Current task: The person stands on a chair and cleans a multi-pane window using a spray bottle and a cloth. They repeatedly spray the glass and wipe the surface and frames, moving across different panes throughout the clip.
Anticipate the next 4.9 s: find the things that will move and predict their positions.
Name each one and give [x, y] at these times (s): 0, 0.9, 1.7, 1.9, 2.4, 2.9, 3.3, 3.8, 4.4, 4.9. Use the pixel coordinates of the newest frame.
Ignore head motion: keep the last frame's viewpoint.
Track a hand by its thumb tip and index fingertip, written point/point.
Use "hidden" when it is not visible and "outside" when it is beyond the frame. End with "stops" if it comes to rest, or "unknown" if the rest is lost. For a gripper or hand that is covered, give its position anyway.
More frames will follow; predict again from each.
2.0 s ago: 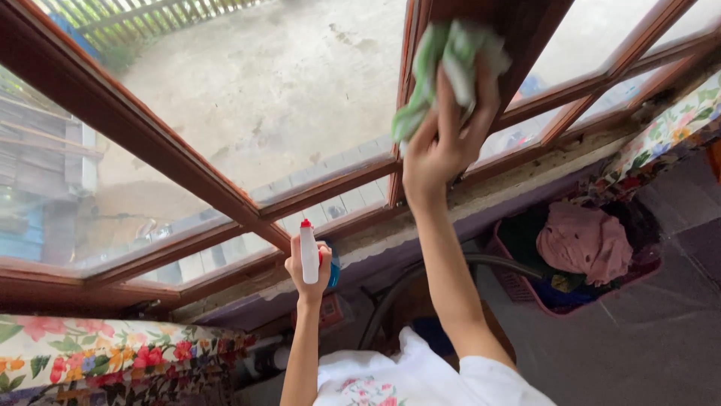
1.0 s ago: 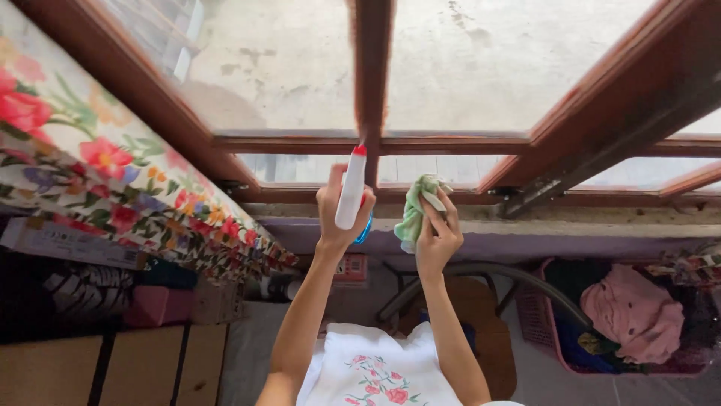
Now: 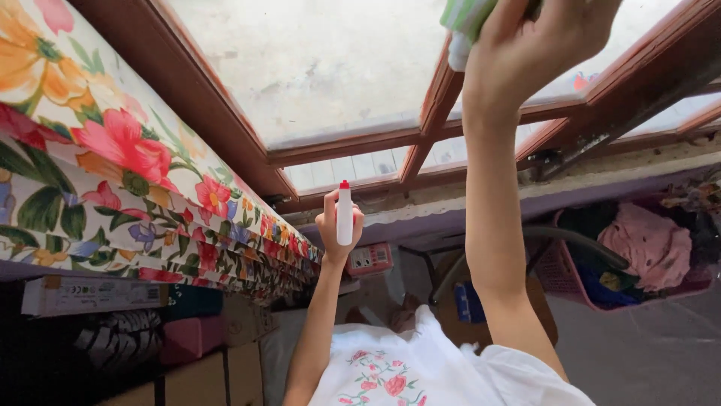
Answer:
spray bottle with white head, red nozzle and blue body: [345, 218] [337, 213] [334, 213] [335, 214] [337, 213] [315, 246] [248, 267] [213, 263] [206, 265] [226, 260]
green and white cloth: hidden [415, 165] [533, 135] [508, 138] [545, 130] [423, 160] [288, 183] [271, 154] [271, 186] [286, 191]
left hand: [364, 207]/[347, 194] [354, 204]/[342, 187] [350, 205]/[338, 188] [348, 205]/[339, 189] [349, 204]/[341, 187] [330, 232]/[313, 215] [263, 245]/[259, 241] [228, 243]/[233, 256] [224, 243]/[221, 246] [244, 247]/[234, 245]

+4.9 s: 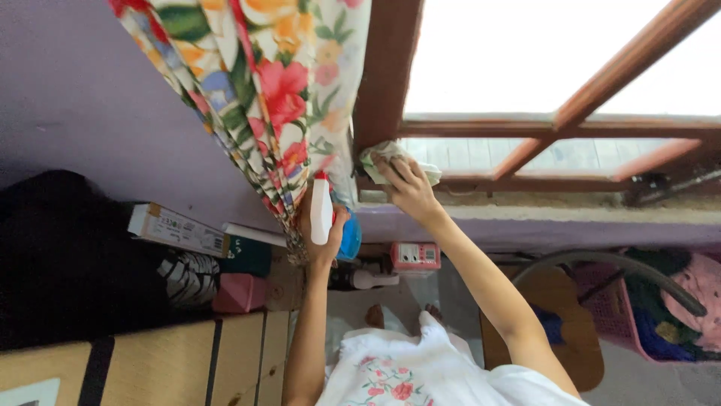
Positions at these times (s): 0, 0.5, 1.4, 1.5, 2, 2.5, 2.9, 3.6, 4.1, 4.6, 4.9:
spray bottle with white head, red nozzle and blue body: [329, 217] [413, 216] [536, 185] [531, 188] [497, 201] [499, 194] stops
green and white cloth: [395, 164] [510, 236] [599, 207] [612, 188] [634, 155] [562, 162] [532, 186] [593, 167] [598, 161] [618, 159] [587, 185]
left hand: [346, 208]/[340, 205] [425, 212]/[423, 191] [551, 192]/[544, 167] [548, 194]/[542, 169] [507, 195]/[511, 178] [508, 189]/[513, 176] [516, 185]/[518, 172] [509, 187]/[512, 170] stops
right hand: [375, 173]/[380, 178] [520, 225]/[522, 216] [628, 201]/[621, 193] [622, 181]/[633, 175] [630, 149]/[664, 151] [545, 165]/[549, 151] [527, 188]/[525, 183] [533, 173]/[551, 158] [549, 161]/[570, 146] [600, 163]/[618, 147] [573, 197]/[573, 188]

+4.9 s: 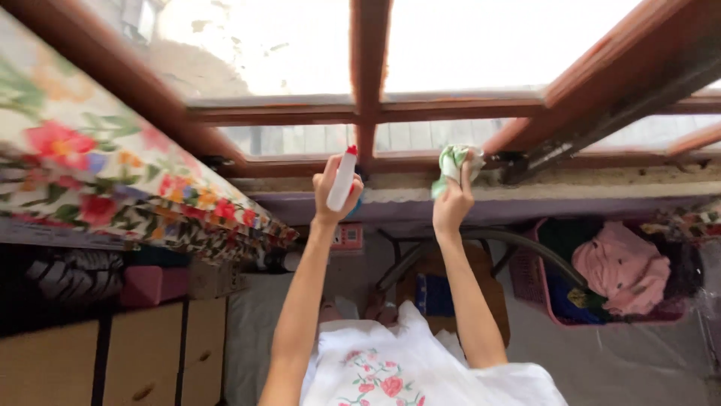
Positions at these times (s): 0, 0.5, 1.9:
spray bottle with white head, red nozzle and blue body: [344, 185] [225, 233] [448, 294]
green and white cloth: [457, 168] [313, 167] [469, 335]
left hand: [354, 180]/[354, 163] [245, 219]/[233, 208] [465, 306]/[463, 285]
right hand: [445, 181]/[445, 171] [304, 170]/[299, 169] [484, 335]/[488, 328]

